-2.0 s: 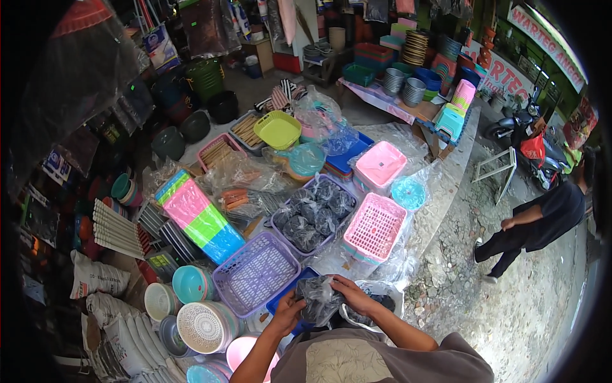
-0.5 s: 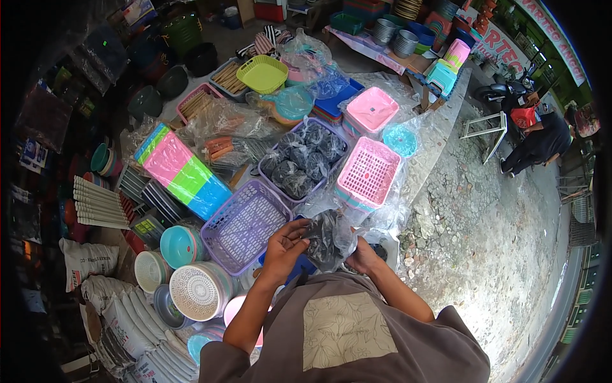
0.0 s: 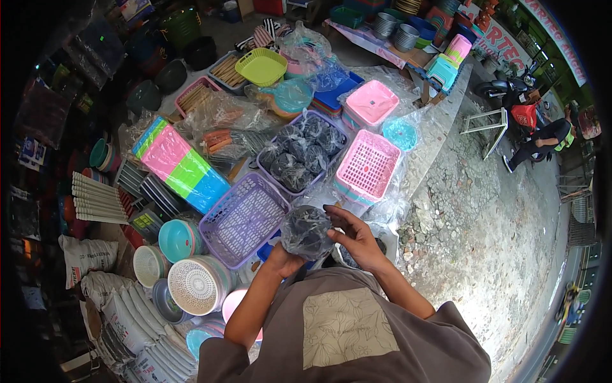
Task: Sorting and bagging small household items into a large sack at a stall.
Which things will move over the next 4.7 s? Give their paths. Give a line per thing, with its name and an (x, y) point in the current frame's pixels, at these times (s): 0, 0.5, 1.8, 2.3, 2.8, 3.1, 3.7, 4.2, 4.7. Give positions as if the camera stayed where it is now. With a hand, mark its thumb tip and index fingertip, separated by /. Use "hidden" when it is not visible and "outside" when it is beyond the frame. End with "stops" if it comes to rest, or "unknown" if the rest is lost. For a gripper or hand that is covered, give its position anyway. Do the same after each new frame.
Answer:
clear plastic bag of dark items: (308, 232) (290, 245) (305, 207) (310, 132) (307, 122) stops
left hand: (296, 224)/(315, 221) (303, 243)/(312, 228) (287, 208)/(291, 203) (306, 141)/(299, 136) (298, 136)/(300, 135) (317, 212)/(318, 214) (355, 262)/(354, 258) (341, 249)/(335, 243) (348, 259)/(343, 258)
right hand: (329, 235)/(328, 209) (305, 245)/(299, 230) (322, 199)/(316, 199) (317, 128)/(323, 124) (314, 121)/(320, 116) (323, 205)/(324, 203) (360, 263)/(362, 263) (347, 249)/(351, 245) (350, 259)/(351, 260)

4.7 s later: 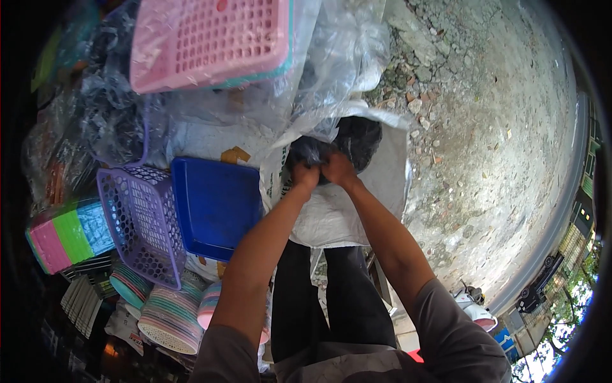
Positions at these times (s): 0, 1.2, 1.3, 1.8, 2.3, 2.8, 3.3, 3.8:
clear plastic bag of dark items: (310, 155) outside outside outside outside outside outside (119, 360)
left hand: (317, 165)/(311, 163) outside outside outside/(108, 367) (123, 376)/(135, 379) outside outside (99, 336)/(108, 316)
right hand: (321, 165)/(324, 163) outside outside unknown

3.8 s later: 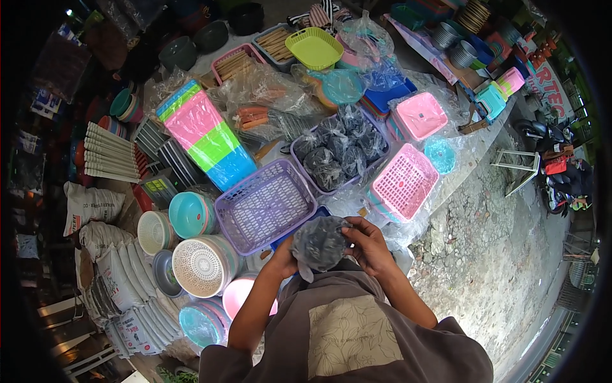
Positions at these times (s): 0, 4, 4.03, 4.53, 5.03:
clear plastic bag of dark items: hidden (355, 276) (352, 276) (318, 283) (306, 271)
left hand: (299, 226)/(315, 228) (335, 263)/(336, 265) (330, 263)/(333, 264) (295, 300)/(302, 273) (279, 277)/(280, 262)
right hand: (348, 230)/(344, 223) (372, 294)/(370, 267) (372, 294)/(369, 266) (329, 287)/(325, 253) (321, 275)/(313, 242)

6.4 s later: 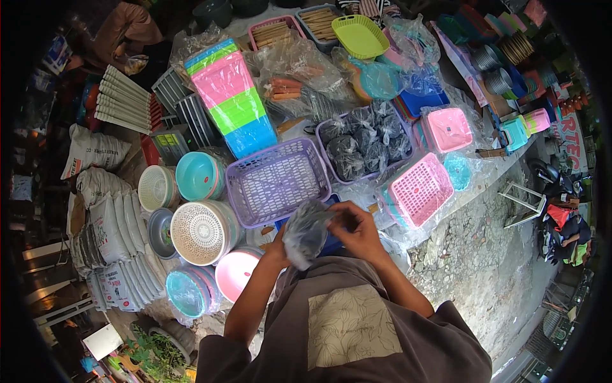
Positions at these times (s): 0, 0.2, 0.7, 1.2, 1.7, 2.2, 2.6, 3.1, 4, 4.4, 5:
clear plastic bag of dark items: (307, 233) (327, 204) (336, 132) stops
clear plastic bag of dark items: hidden hidden hidden hidden hidden (366, 255) (353, 246) (364, 255) (375, 298) (352, 277) (335, 273)
left hand: (301, 221)/(313, 214) (301, 201)/(307, 191) (327, 135)/(320, 127) (325, 187)/(323, 181) (341, 275)/(345, 270) (360, 265)/(358, 260) (343, 252)/(338, 244) (357, 259)/(353, 253) (358, 300)/(364, 283) (333, 268)/(341, 261) (340, 270)/(352, 261)
right hand: (330, 227)/(328, 213) (354, 191)/(349, 183) (342, 124)/(351, 119) (347, 207)/(349, 201) (358, 277)/(359, 274) (365, 269)/(367, 269) (352, 253)/(352, 253) (368, 262)/(365, 262) (393, 295)/(384, 276) (387, 279)/(374, 264) (343, 294)/(362, 269)

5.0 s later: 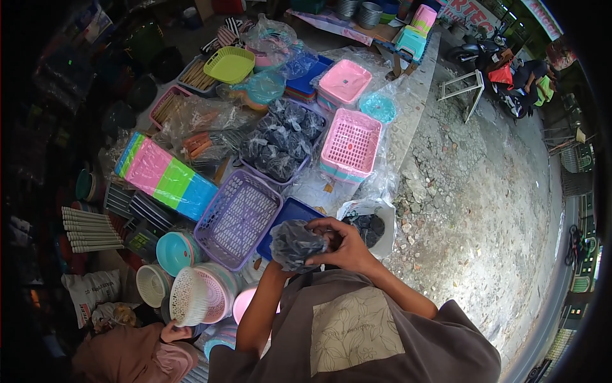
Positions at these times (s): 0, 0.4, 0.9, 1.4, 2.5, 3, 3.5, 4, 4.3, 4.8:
clear plastic bag of dark items: (297, 245) (294, 230) (297, 210) (278, 195) (264, 148) hidden hidden hidden hidden hidden
left hand: (308, 243)/(316, 231) (286, 220)/(297, 211) (269, 211)/(270, 200) (258, 200)/(266, 194) (287, 202)/(280, 194) (353, 245)/(354, 239) (350, 237)/(346, 234) (342, 232)/(343, 226) (347, 232)/(346, 231) (347, 233)/(350, 219)
right hand: (311, 256)/(312, 225) (318, 231)/(311, 210) (309, 208)/(304, 199) (291, 193)/(287, 179) (302, 188)/(299, 178) (363, 245)/(363, 240) (357, 239)/(359, 239) (353, 235)/(355, 231) (361, 234)/(363, 231) (380, 236)/(380, 231)

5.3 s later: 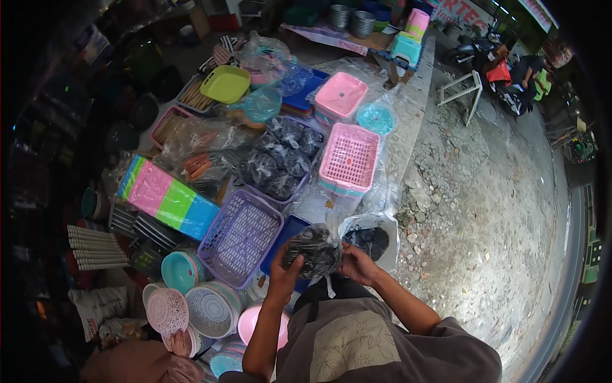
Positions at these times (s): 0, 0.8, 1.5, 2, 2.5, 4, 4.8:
clear plastic bag of dark items: (314, 252) (301, 238) (258, 256) (272, 244) (288, 221) hidden hidden
left hand: (300, 260)/(296, 240) (282, 261)/(275, 234) (259, 244)/(268, 230) (262, 246)/(257, 231) (270, 237)/(266, 220) (351, 259)/(351, 253) (350, 259)/(346, 257)
right hand: (344, 252)/(328, 242) (326, 236)/(312, 225) (282, 260)/(269, 243) (290, 228)/(284, 225) (306, 204)/(303, 201) (356, 257)/(356, 253) (355, 261)/(357, 255)

